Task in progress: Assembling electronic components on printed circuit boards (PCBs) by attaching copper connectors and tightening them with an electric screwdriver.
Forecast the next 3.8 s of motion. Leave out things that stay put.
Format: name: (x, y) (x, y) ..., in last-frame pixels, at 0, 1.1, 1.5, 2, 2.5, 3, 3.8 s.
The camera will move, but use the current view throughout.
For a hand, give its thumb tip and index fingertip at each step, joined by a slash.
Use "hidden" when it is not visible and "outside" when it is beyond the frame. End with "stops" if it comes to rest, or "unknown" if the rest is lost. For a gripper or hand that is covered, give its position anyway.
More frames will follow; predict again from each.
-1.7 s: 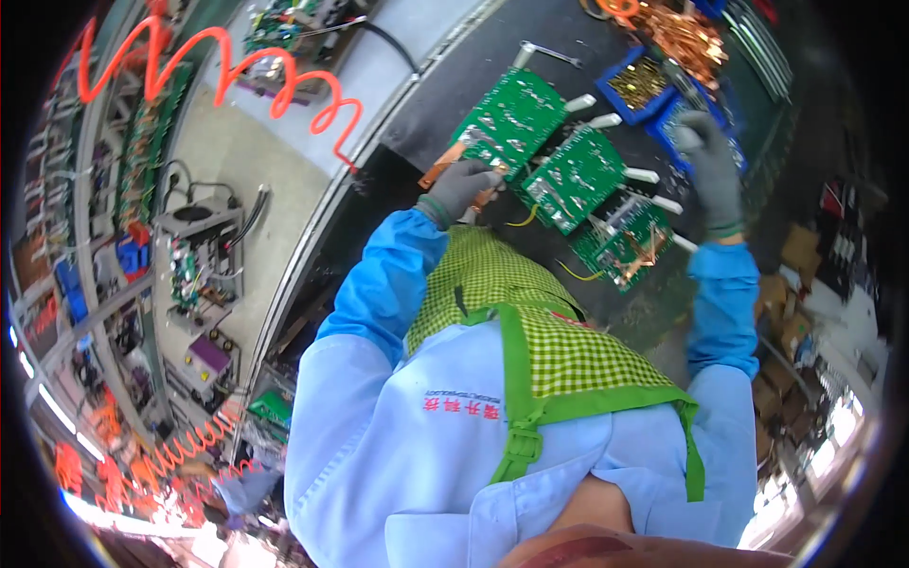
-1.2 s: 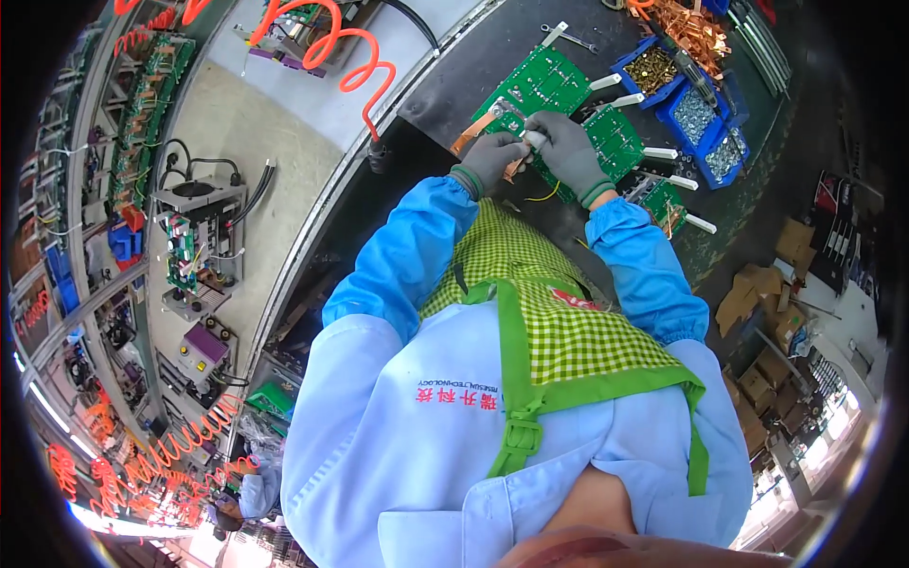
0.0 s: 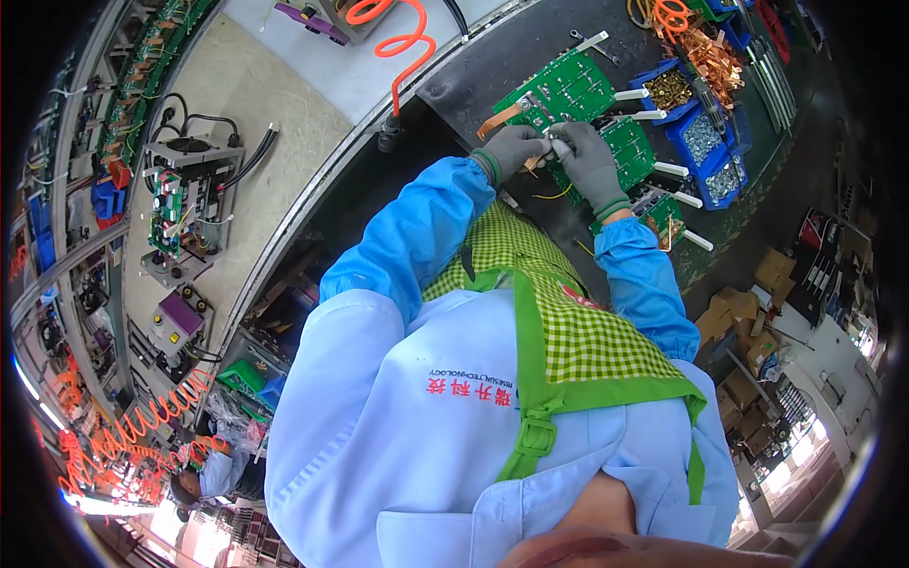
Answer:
flat copper connector strip: (669, 231) (669, 231) (669, 231) (672, 237) (672, 243) (628, 210) (603, 188)
left hand: (549, 147)/(547, 150) (543, 149)/(544, 152) (534, 144)/(542, 149) (509, 193)/(523, 188) (522, 176)/(523, 172) (557, 170)/(560, 172) (561, 166)/(563, 168)
right hand: (559, 141)/(556, 131) (554, 146)/(565, 142) (562, 192)/(574, 192) (662, 243)/(675, 241) (672, 245)/(664, 242) (624, 207)/(621, 189) (597, 213)/(599, 210)

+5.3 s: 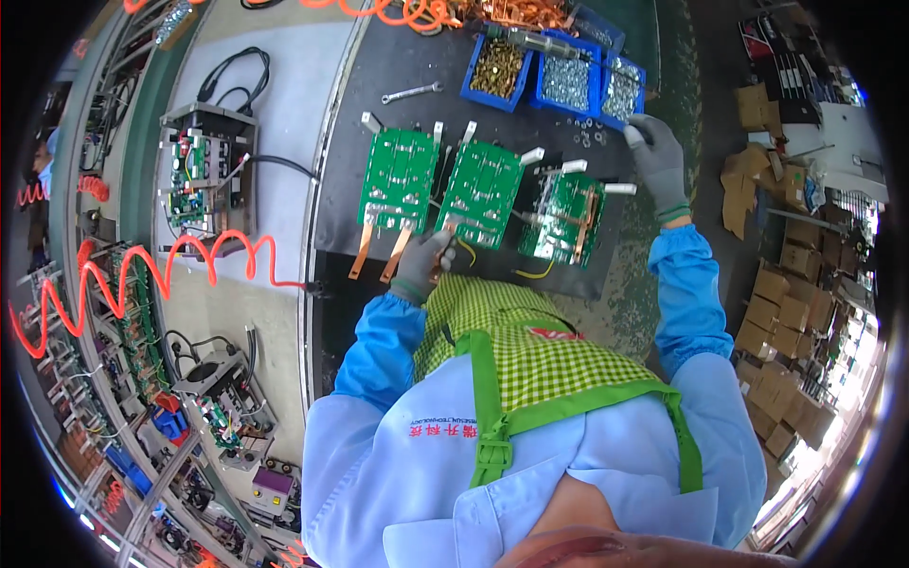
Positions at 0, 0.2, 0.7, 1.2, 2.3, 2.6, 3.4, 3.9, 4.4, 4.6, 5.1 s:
flat copper connector strip: (445, 236) (444, 238) (435, 251) (436, 256) (443, 243) (441, 239) (452, 255) (454, 256) (457, 251) stops
left hand: (445, 232)/(450, 237) (441, 238)/(448, 241) (435, 243)/(440, 244) (436, 241)/(442, 240) (439, 242)/(447, 242) (440, 238)/(446, 240) (457, 227)/(463, 232) (459, 231)/(465, 230) stops
right hand: (631, 132)/(634, 121) (634, 122)/(637, 113) (603, 111)/(606, 108) (604, 114)/(608, 109) (563, 94)/(559, 88) (581, 68)/(577, 58) (462, 222)/(461, 214) (466, 232)/(462, 224) (466, 225)/(465, 215) stops

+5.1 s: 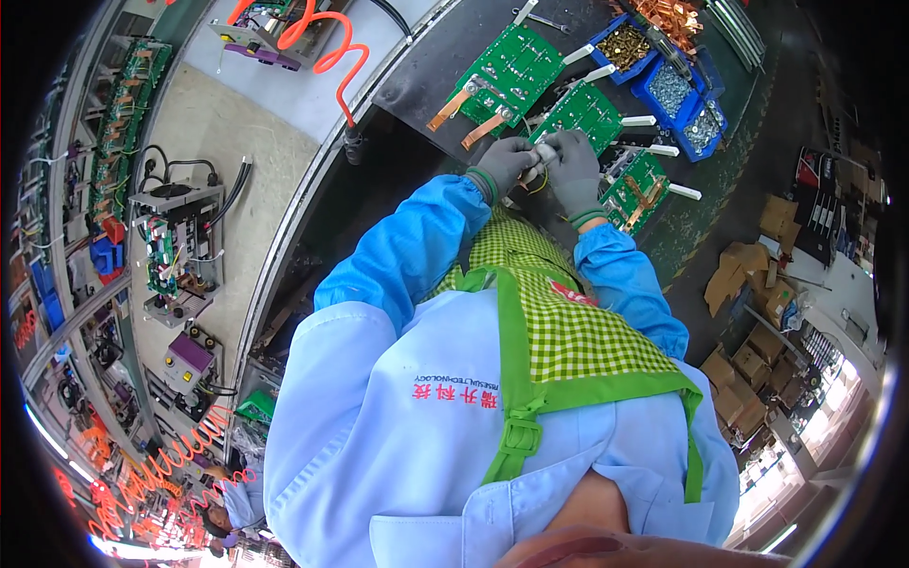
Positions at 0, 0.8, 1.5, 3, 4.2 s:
left hand: (536, 156)/(540, 154) (539, 159)/(545, 156) (533, 160)/(538, 157) (512, 240)/(505, 220) (506, 204)/(511, 204)
right hand: (544, 148)/(550, 142) (539, 146)/(556, 144) (545, 147)/(551, 142) (671, 129)/(674, 125) (670, 153)/(676, 150)

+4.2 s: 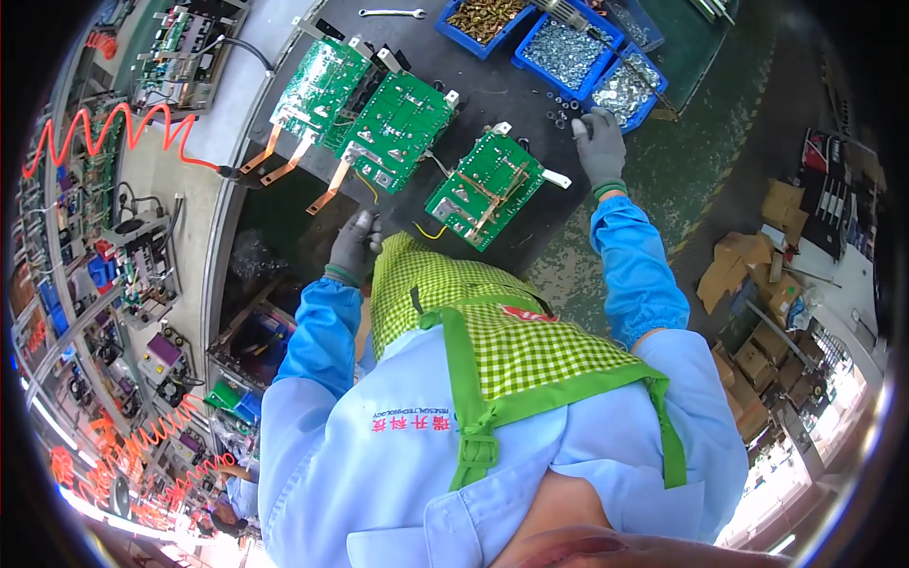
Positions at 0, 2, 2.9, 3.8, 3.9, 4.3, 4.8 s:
flat copper connector strip: (497, 203) (481, 186) (403, 191) (373, 211) (379, 208) (370, 216) (374, 215)
left hand: (365, 215)/(376, 212) (406, 174)/(415, 171) (397, 167)/(411, 174) (381, 183)/(391, 191) (388, 186)/(396, 193) (375, 191)/(383, 193) (380, 191)/(389, 193)
right hand: (577, 127)/(587, 123) (495, 196)/(506, 187) (395, 188)/(391, 204) (624, 100)/(612, 94) (639, 111)/(638, 107) (601, 99)/(610, 93) (638, 91)/(640, 96)

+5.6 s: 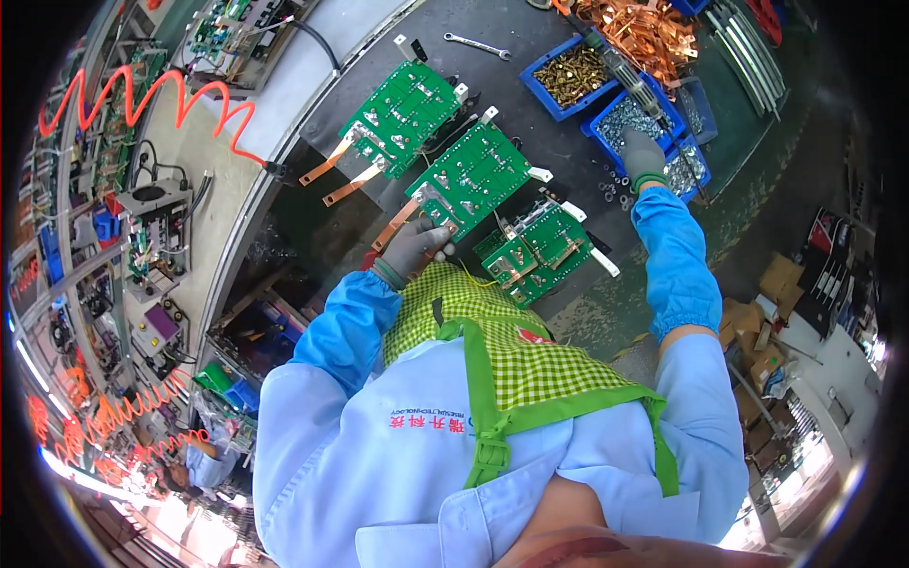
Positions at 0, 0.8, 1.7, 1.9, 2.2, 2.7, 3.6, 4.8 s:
left hand: (444, 230)/(451, 234) (456, 224)/(460, 226) (457, 222)/(463, 225) (459, 220)/(464, 224) (460, 220)/(465, 224) (460, 221)/(466, 223) (457, 227)/(465, 228) (447, 223)/(456, 216)
right hand: (631, 143)/(625, 134) (644, 144)/(648, 135) (459, 221)/(462, 208) (463, 219)/(464, 206) (466, 223)/(465, 209) (467, 224)/(466, 213) (460, 226)/(469, 215) (450, 224)/(455, 212)

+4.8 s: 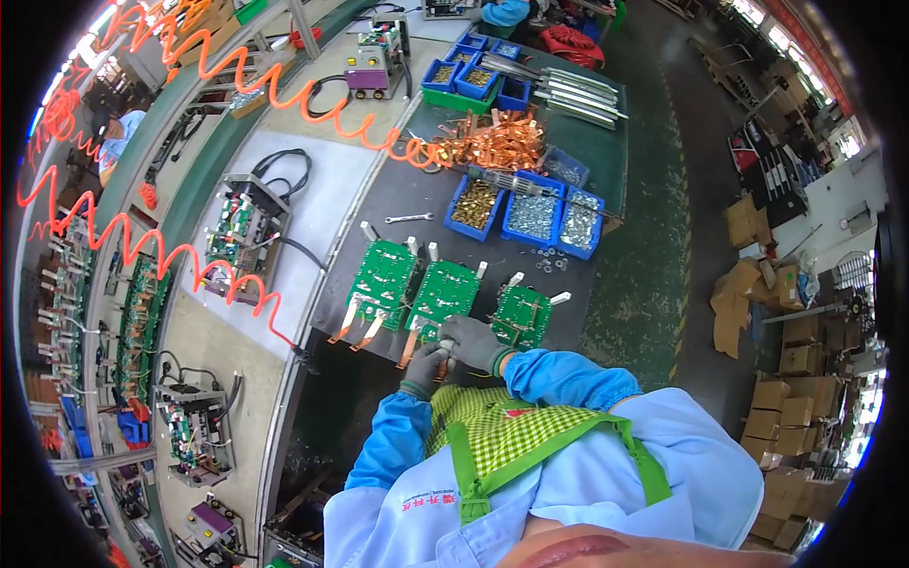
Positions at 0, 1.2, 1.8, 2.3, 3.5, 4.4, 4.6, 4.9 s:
flat copper connector strip: hidden hidden hidden (520, 327) (510, 370) (490, 362) (486, 363) (476, 375)
left hand: (444, 350)/(448, 344) (448, 349)/(453, 343) (448, 346)/(452, 343) (450, 377)/(458, 370) (483, 352)/(498, 353) (494, 356)/(496, 360) (487, 362)/(491, 368) (483, 371)/(486, 372)
right hand: (444, 344)/(444, 334) (452, 339)/(449, 328) (452, 350)/(454, 337) (514, 331)/(516, 319) (507, 374)/(505, 379) (578, 276)/(570, 279) (589, 247)/(593, 235) (580, 240)/(582, 230)

